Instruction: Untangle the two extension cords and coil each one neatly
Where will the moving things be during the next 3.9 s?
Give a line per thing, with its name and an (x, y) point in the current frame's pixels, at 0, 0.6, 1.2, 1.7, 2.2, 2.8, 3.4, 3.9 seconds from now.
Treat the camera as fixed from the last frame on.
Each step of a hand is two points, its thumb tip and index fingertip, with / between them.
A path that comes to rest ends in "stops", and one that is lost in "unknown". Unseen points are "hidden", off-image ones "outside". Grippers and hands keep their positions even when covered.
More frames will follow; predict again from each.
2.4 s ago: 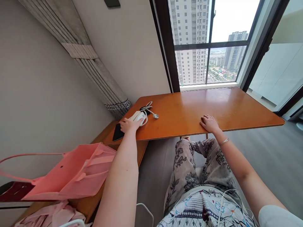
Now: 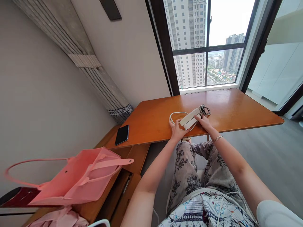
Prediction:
cream power strip with black cord: (189, 117) (182, 116) (181, 118) (172, 120) (170, 119) stops
white power strip with blue sockets and white cord: (191, 122) (184, 120) (182, 124) (177, 125) (170, 127) stops
left hand: (189, 129)/(181, 120) (180, 126)/(175, 119) (178, 131)/(174, 118) (187, 117)/(184, 110) (189, 112)/(191, 110) (189, 114)/(191, 111) (196, 121)/(192, 112) (197, 119)/(191, 112)
right hand: (195, 116)/(197, 115) (205, 110)/(206, 107) (202, 110)/(202, 109) (203, 110)/(202, 109) (201, 112)/(197, 112) (195, 114)/(194, 114) (196, 112)/(196, 113) (197, 115)/(196, 113)

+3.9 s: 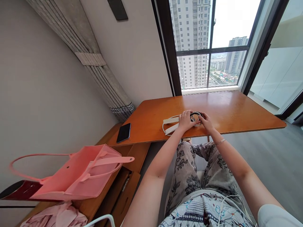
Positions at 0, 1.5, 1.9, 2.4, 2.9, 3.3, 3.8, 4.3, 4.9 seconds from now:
left hand: (198, 120)/(193, 113) (187, 117)/(187, 111) (187, 110)/(185, 105) (192, 119)/(193, 112) (184, 126)/(185, 117) (180, 124)/(185, 116) (184, 125)/(184, 115) (188, 126)/(192, 122) (188, 122)/(189, 121)
right hand: (198, 115)/(197, 114) (199, 119)/(201, 117) (194, 124)/(196, 117) (203, 114)/(202, 113) (214, 108)/(214, 112) (220, 106)/(221, 108) (227, 113)/(229, 110) (226, 120)/(225, 113) (208, 112)/(209, 114)

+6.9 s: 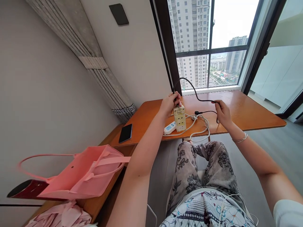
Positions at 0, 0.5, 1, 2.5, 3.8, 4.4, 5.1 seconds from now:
cream power strip with black cord: (180, 119) (188, 125) (195, 133) (187, 135) (185, 155) (187, 155) (194, 145)
left hand: (178, 92)/(178, 98) (191, 100)/(193, 104) (192, 98)/(193, 112) (167, 97)/(173, 107) (199, 121)/(193, 132) (176, 107)/(177, 118) (183, 106)/(183, 119)
right hand: (216, 103)/(211, 103) (199, 114)/(196, 113) (194, 102)/(193, 98) (210, 113)/(207, 109) (190, 132)/(190, 117) (201, 114)/(193, 117) (193, 125)/(192, 129)

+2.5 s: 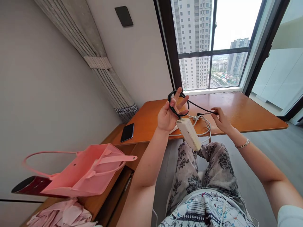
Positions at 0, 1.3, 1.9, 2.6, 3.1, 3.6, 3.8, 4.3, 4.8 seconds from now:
cream power strip with black cord: (188, 134) (186, 154) (188, 155) (196, 145) (194, 143) (192, 140) (193, 146) (200, 158) (202, 150)
left hand: (170, 96)/(175, 107) (201, 121)/(194, 132) (178, 107)/(178, 118) (185, 106)/(185, 118) (196, 121)/(198, 123) (191, 116)/(188, 110) (199, 120)/(196, 118) (194, 113)/(193, 126) (178, 110)/(179, 118)
right hand: (212, 114)/(209, 110) (192, 132)/(192, 117) (203, 114)/(194, 117) (194, 125)/(193, 129) (198, 128)/(198, 122) (203, 143)/(199, 126) (200, 146)/(193, 133) (188, 136)/(193, 112) (197, 147)/(198, 135)

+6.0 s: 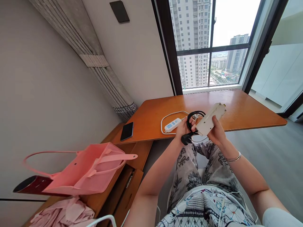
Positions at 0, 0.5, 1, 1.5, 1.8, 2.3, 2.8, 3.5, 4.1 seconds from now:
cream power strip with black cord: (211, 119) (214, 120) (210, 123) (209, 121) (203, 125) (196, 116) (199, 108) (221, 93) (219, 97)
left hand: (188, 115)/(189, 122) (195, 120)/(194, 120) (195, 115)/(196, 126) (197, 120)/(199, 125) (203, 122)/(202, 127) (195, 114)/(193, 120) (196, 110)/(198, 113) (197, 121)/(197, 120) (196, 122)/(197, 124)
right hand: (213, 115)/(206, 116) (216, 116)/(209, 116) (210, 119)/(205, 119) (207, 119)/(205, 117) (200, 125)/(200, 119) (204, 123)/(203, 122) (208, 111)/(208, 115) (226, 95)/(227, 97) (225, 96)/(228, 97)

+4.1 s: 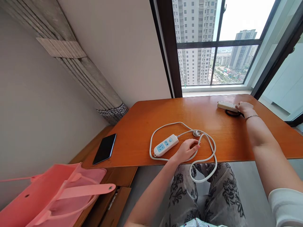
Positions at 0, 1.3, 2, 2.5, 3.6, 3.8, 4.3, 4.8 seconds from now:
white power strip with blue sockets and white cord: (166, 146) (166, 146) (171, 140) (182, 185) (159, 214) outside (194, 207) (198, 204)
left hand: (200, 145)/(200, 145) (197, 141)/(200, 142) (181, 135)/(181, 134) (194, 156)/(191, 156) (79, 173)/(108, 186) (129, 184)/(145, 196) (197, 212)/(206, 199) (211, 188)/(221, 173)
right hand: (236, 106)/(239, 106) (205, 128)/(203, 127) (210, 128)/(209, 127) (224, 128)/(220, 126) (239, 181)/(233, 177) (274, 169)/(258, 150) (211, 175)/(202, 164) (215, 193)/(210, 183)

